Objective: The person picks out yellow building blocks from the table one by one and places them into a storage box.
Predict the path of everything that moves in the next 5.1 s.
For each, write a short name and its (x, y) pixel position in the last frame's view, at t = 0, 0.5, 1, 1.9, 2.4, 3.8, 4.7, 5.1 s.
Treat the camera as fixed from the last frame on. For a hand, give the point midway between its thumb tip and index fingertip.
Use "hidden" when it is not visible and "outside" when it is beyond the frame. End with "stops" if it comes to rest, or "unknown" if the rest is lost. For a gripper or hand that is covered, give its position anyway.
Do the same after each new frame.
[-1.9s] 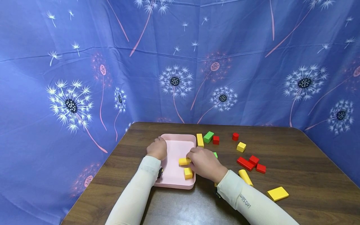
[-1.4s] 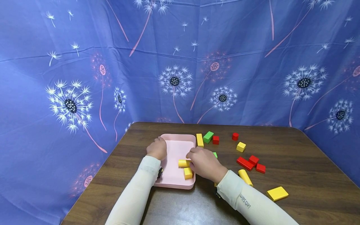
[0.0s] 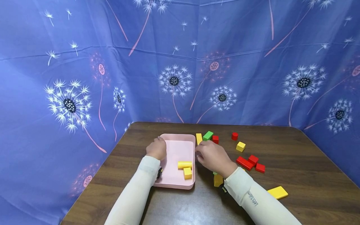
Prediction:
right hand: (200, 155) (205, 152) (212, 151) (227, 149) (230, 149) (233, 150) (235, 151) (240, 149)

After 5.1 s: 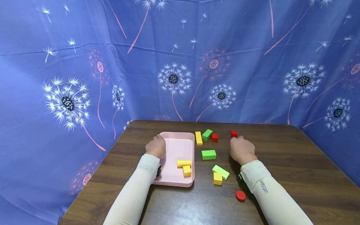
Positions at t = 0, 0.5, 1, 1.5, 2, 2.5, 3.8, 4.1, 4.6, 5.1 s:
right hand: (239, 147) (240, 146) (240, 146) (239, 147) (240, 147) (240, 147) (235, 146) (233, 146) (230, 146) (227, 147)

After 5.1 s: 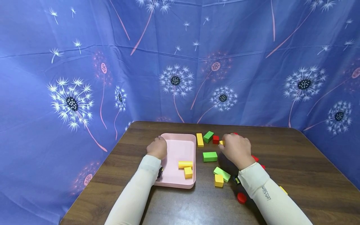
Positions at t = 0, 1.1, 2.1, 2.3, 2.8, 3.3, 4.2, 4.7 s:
yellow cube block: (222, 143) (217, 144) (211, 146) (210, 146) (206, 145) (200, 146) (192, 151) (189, 152)
right hand: (228, 149) (222, 150) (215, 152) (213, 153) (209, 152) (203, 152) (194, 155) (191, 155)

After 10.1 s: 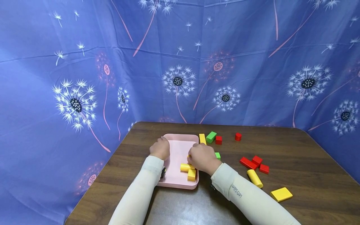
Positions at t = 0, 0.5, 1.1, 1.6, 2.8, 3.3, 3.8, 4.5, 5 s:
right hand: (193, 160) (198, 150) (203, 147) (206, 148) (205, 153) (205, 155) (205, 157) (206, 153) (207, 152)

